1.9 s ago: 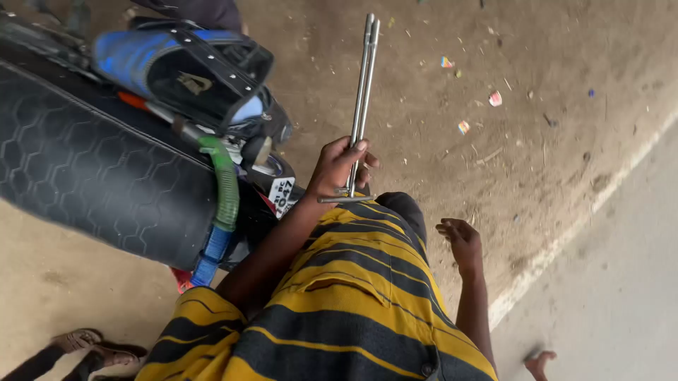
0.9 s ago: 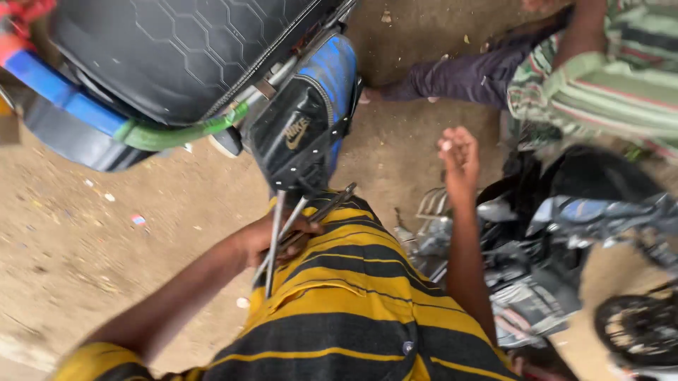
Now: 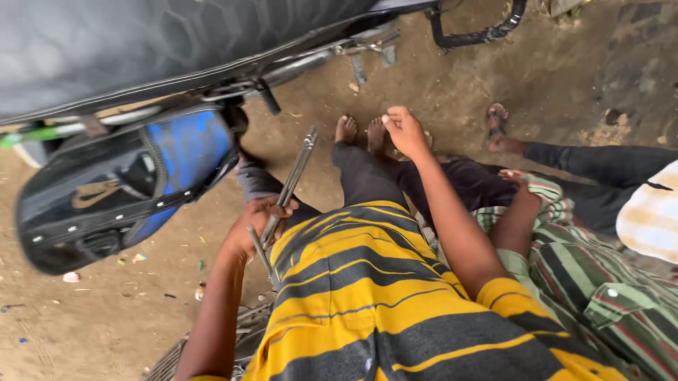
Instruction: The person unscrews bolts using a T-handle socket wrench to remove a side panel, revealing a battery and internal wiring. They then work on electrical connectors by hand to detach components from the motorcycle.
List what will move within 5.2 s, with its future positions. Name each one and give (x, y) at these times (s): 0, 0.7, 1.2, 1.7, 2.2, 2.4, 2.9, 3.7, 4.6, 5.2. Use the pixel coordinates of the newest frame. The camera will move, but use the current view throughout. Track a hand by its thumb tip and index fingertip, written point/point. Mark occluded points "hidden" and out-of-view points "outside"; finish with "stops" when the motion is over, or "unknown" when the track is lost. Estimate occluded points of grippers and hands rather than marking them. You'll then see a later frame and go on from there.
large T-handle socket wrench: (290, 187) (302, 133) (302, 121) (331, 140) (354, 93) (361, 94) (359, 94) (355, 99) (358, 90) (355, 79)
slim T-handle socket wrench: (296, 185) (322, 94) (319, 84) (325, 106) stops
left hand: (287, 212)/(295, 211) (315, 116)/(314, 114) (302, 111)/(298, 110) (321, 126)/(319, 126) (362, 115)/(355, 112) (368, 112)/(360, 108) (367, 107)/(360, 103) (353, 121)/(343, 118) (365, 167)/(385, 160) (351, 39)/(348, 39)
right hand: (385, 124)/(390, 118) (361, 84)/(377, 67) (356, 80)/(374, 64) (353, 80)/(367, 61) (352, 75)/(362, 58) (365, 84)/(369, 68) (355, 75)/(347, 81) (354, 73)/(350, 86) (357, 91)/(355, 103) (362, 92)/(351, 94)

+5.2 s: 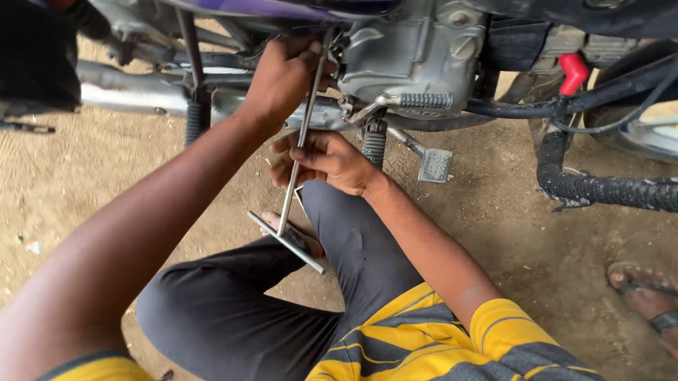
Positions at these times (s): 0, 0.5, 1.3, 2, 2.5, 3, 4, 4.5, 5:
large T-handle socket wrench: (305, 127) (295, 142) (304, 144) (302, 139) (299, 129) (304, 131) (288, 135) (292, 140) (274, 138)
left hand: (322, 42)/(331, 56) (328, 35)/(334, 52) (340, 49)/(335, 63) (340, 52)/(333, 64) (334, 38)/(334, 61) (332, 43)/(333, 60) (311, 39)/(314, 49) (317, 42)/(321, 60) (320, 54)/(322, 58)
right hand: (298, 154)/(279, 148) (292, 148)/(277, 142) (343, 61)/(334, 33) (344, 50)/(334, 35) (345, 46)/(335, 26) (347, 50)/(330, 24) (362, 39)/(336, 13) (367, 46)/(339, 22) (369, 45)/(339, 25)

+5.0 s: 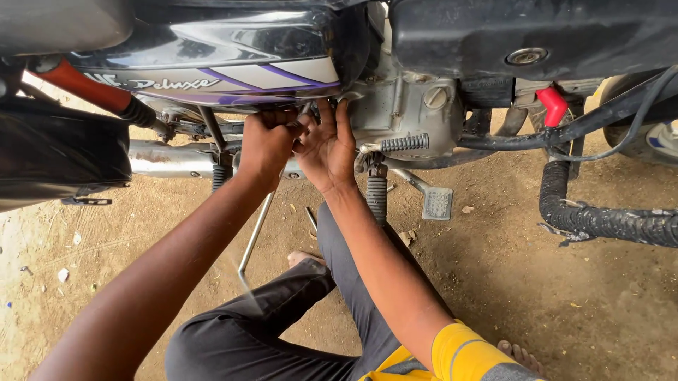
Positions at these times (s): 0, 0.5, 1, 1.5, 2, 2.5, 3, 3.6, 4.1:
large T-handle socket wrench: (271, 193) (282, 191) (289, 189) (287, 192) (286, 191) (280, 187) (285, 186) (289, 181) (267, 207)
left hand: (304, 118)/(307, 120) (311, 118)/(308, 124) (310, 118)/(309, 124) (307, 110)/(307, 124) (294, 105)/(307, 123) (297, 103)/(311, 123) (301, 104)/(308, 124) (312, 112)/(305, 120) (296, 146)/(271, 151)
right hand: (346, 104)/(316, 92) (346, 104)/(313, 89) (344, 104)/(314, 91) (344, 101)/(313, 93) (345, 102)/(316, 95) (346, 103)/(318, 95) (342, 101)/(315, 91) (335, 101)/(313, 93) (316, 100)/(313, 95)

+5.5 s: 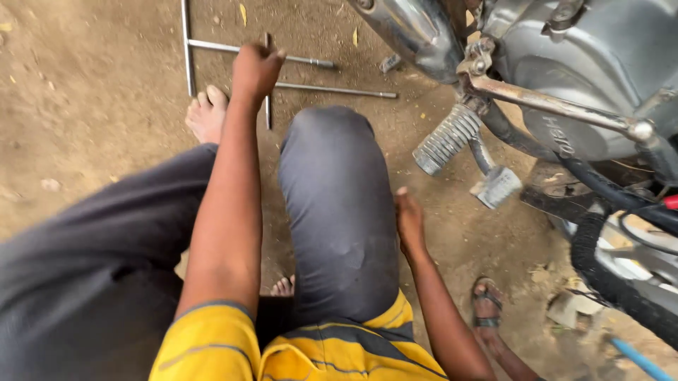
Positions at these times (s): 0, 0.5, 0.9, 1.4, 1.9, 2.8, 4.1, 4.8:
left hand: (282, 59)/(276, 62) (275, 21)/outside (279, 26)/(281, 29) (328, 76)/(321, 75) (235, 20)/(244, 15) unknown
right hand: (402, 185)/(399, 208) (343, 118)/(341, 117) (366, 136)/(360, 141) (359, 81)/(360, 76) (407, 153)/(407, 155) unknown

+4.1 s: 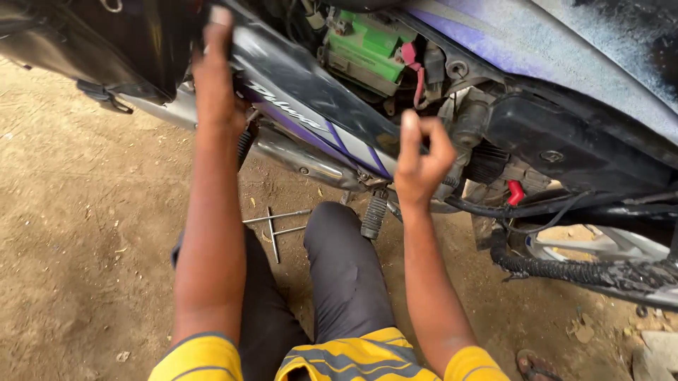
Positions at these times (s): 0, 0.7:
left hand: (219, 20)/(206, 31) outside
right hand: (410, 121)/(408, 135) (334, 207)/(339, 203)

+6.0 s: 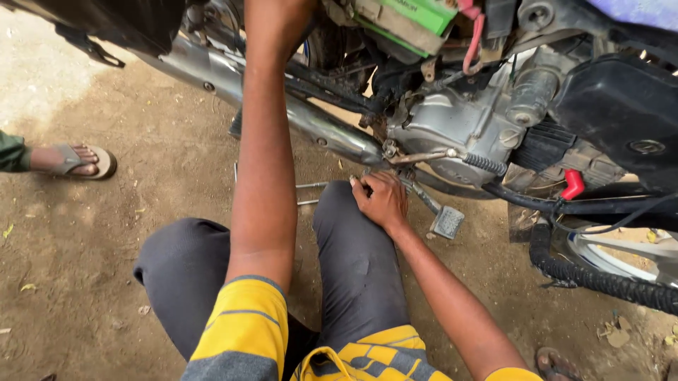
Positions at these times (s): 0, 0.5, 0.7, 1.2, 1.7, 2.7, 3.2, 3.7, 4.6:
small electrical component with wire connector: hidden hidden hidden (336, 43) (298, 18) (332, 11) (325, 6) (318, 2) outside

